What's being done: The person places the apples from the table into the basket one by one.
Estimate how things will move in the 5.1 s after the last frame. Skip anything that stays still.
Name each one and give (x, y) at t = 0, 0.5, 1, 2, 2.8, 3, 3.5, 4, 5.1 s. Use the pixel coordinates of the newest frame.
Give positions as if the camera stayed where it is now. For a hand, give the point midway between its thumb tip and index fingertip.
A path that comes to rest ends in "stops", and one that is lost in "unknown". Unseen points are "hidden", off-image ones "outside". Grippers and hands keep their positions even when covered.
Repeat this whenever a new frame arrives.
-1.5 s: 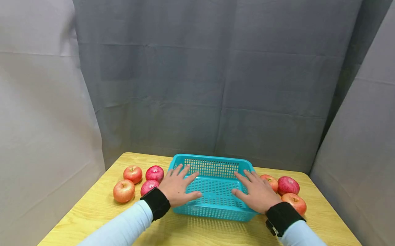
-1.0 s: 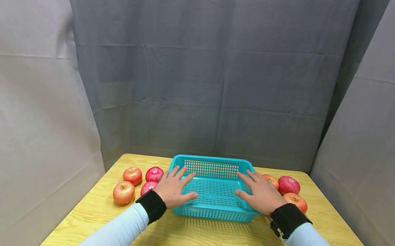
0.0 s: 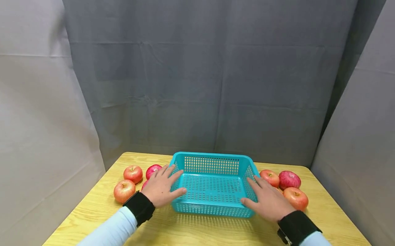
orange-red apple: (125, 191) (125, 191) (125, 191) (125, 191) (125, 191) (125, 191) (125, 191) (130, 189) (133, 178)
left hand: (191, 179) (186, 180) (178, 180) (156, 179) (147, 182) (146, 183) (143, 185) (142, 185) (144, 173)

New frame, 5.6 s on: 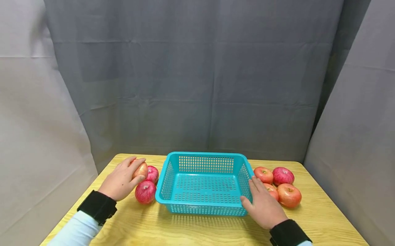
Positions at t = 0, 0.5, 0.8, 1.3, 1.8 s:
orange-red apple: (139, 171) (157, 167) (168, 163) (178, 161) (190, 158)
left hand: (152, 168) (169, 163) (179, 161) (190, 158) (200, 157)

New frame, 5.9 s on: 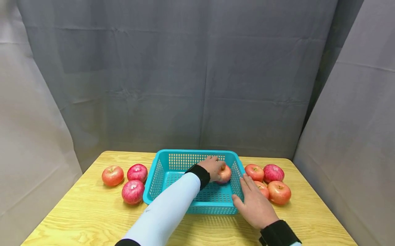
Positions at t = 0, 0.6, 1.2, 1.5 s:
left hand: (229, 169) (222, 168) (215, 169) (205, 167)

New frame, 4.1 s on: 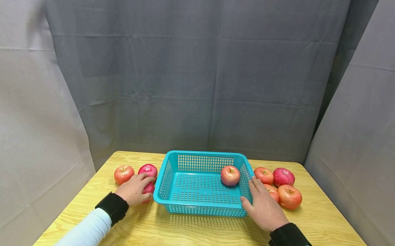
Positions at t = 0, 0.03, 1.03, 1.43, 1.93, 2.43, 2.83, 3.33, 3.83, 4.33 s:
dark pink apple: (147, 191) (147, 191) (147, 191) (146, 188) (147, 177) (151, 169) (160, 164) (174, 160) (190, 160) hidden
left hand: (160, 185) (160, 185) (160, 188) (159, 184) (159, 175) (164, 167) (172, 162) (185, 159) (200, 160) unknown

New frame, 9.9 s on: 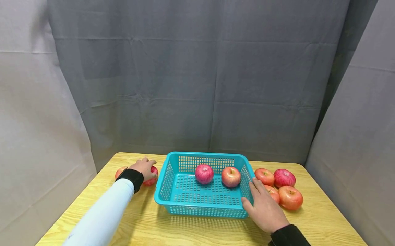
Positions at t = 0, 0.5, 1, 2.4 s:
dark pink apple: (150, 176) (150, 175) (151, 174) (171, 152)
left hand: (163, 168) (162, 170) (163, 168) (180, 151)

